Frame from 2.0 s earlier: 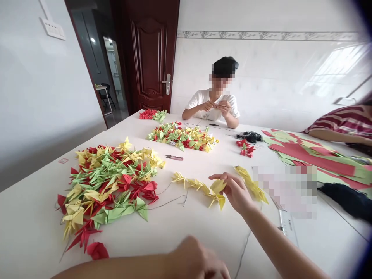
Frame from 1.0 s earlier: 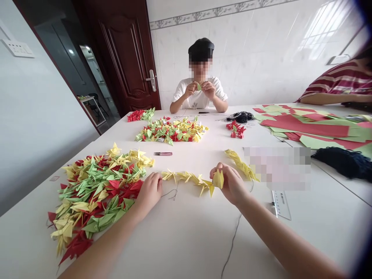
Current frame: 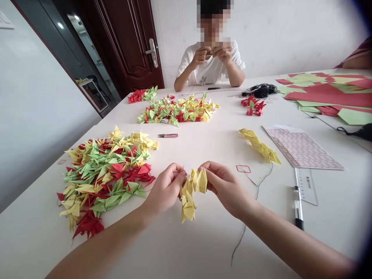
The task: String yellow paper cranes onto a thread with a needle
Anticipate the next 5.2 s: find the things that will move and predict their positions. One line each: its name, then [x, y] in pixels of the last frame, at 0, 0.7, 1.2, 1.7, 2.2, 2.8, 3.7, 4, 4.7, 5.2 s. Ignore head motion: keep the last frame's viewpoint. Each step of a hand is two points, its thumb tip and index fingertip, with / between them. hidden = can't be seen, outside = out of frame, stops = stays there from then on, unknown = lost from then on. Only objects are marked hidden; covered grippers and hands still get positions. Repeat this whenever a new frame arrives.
single yellow paper crane: [201, 181] [207, 179] [211, 188] [199, 189] [199, 188] [200, 196] [179, 171] [171, 179] [178, 192] [195, 197]
short string of yellow paper cranes: [188, 200] [189, 201] [191, 204] [190, 212] [193, 206] [195, 210] [193, 199] [199, 197] [203, 199] [207, 206]
left hand: [188, 170]/[184, 178] [186, 179]/[187, 185] [192, 189]/[193, 193] [207, 201]/[197, 202] [195, 184]/[192, 199] [197, 193]/[186, 208] [177, 165]/[165, 182] [169, 170]/[157, 185] [173, 187]/[163, 197] [192, 192]/[174, 202]
right hand: [199, 168]/[200, 179] [202, 168]/[212, 176] [204, 174]/[213, 181] [202, 184]/[199, 192] [223, 170]/[209, 171] [206, 188]/[214, 205] [190, 204]/[185, 198] [194, 187]/[183, 188] [195, 178]/[192, 182] [198, 169]/[201, 187]

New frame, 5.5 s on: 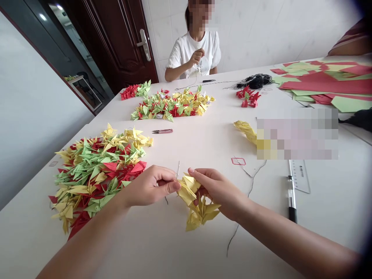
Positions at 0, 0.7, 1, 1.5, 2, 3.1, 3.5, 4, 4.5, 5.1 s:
single yellow paper crane: [185, 192] [174, 187] [167, 179] [156, 170] [183, 184] [152, 169] [134, 167] [143, 175] [173, 170] [182, 200]
short string of yellow paper cranes: [201, 208] [200, 205] [203, 191] [227, 147] [217, 171] [204, 172] stops
sewing needle: hidden hidden hidden hidden hidden hidden hidden [234, 150] [211, 146] [195, 190]
left hand: [183, 184]/[166, 195] [172, 181]/[160, 191] [164, 170]/[146, 181] [148, 159]/[137, 175] [180, 179]/[168, 194] [153, 161]/[146, 175] [134, 162]/[134, 160] [142, 168]/[136, 183] [172, 163]/[168, 179] [184, 196]/[184, 207]
right hand: [186, 167]/[192, 190] [190, 180]/[194, 186] [198, 163]/[203, 172] [225, 131]/[225, 132] [198, 172]/[194, 169] [258, 154]/[260, 155] [247, 162]/[250, 163] [243, 153]/[239, 156] [224, 159]/[220, 153] [196, 198]/[202, 215]

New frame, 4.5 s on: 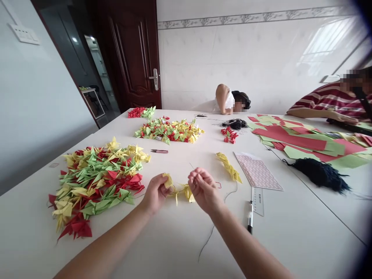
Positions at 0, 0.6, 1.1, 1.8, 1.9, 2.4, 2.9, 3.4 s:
single yellow paper crane: [167, 181] [170, 205] [171, 188] [169, 181] [167, 180] stops
sewing needle: [192, 167] [180, 198] [179, 193] [179, 190] [178, 189] [171, 196] [166, 197] [173, 186]
left hand: [167, 176]/[163, 187] [172, 201]/[170, 211] [170, 183]/[168, 192] [168, 178]/[163, 187] [167, 177]/[161, 187] [165, 176]/[161, 186] [166, 178]/[163, 188] [165, 177]/[167, 182]
right hand: [198, 176]/[197, 173] [180, 202]/[182, 216] [178, 192]/[181, 203] [179, 187]/[180, 198] [178, 187]/[175, 196] [175, 192]/[171, 195] [165, 198]/[161, 200] [177, 189]/[173, 190]

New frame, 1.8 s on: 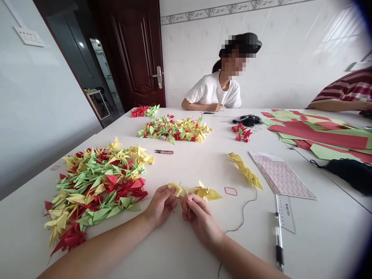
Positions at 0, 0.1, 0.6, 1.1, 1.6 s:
sewing needle: [188, 201] [187, 200] [179, 210] [172, 208] [180, 195]
left hand: [174, 186]/[168, 196] [173, 185]/[166, 196] [170, 183]/[166, 195] [171, 185]/[168, 197] [170, 185]/[173, 190]
right hand: [188, 198]/[189, 211] [187, 198]/[183, 209] [183, 204]/[178, 207] [171, 211]/[166, 212] [186, 200]/[181, 201]

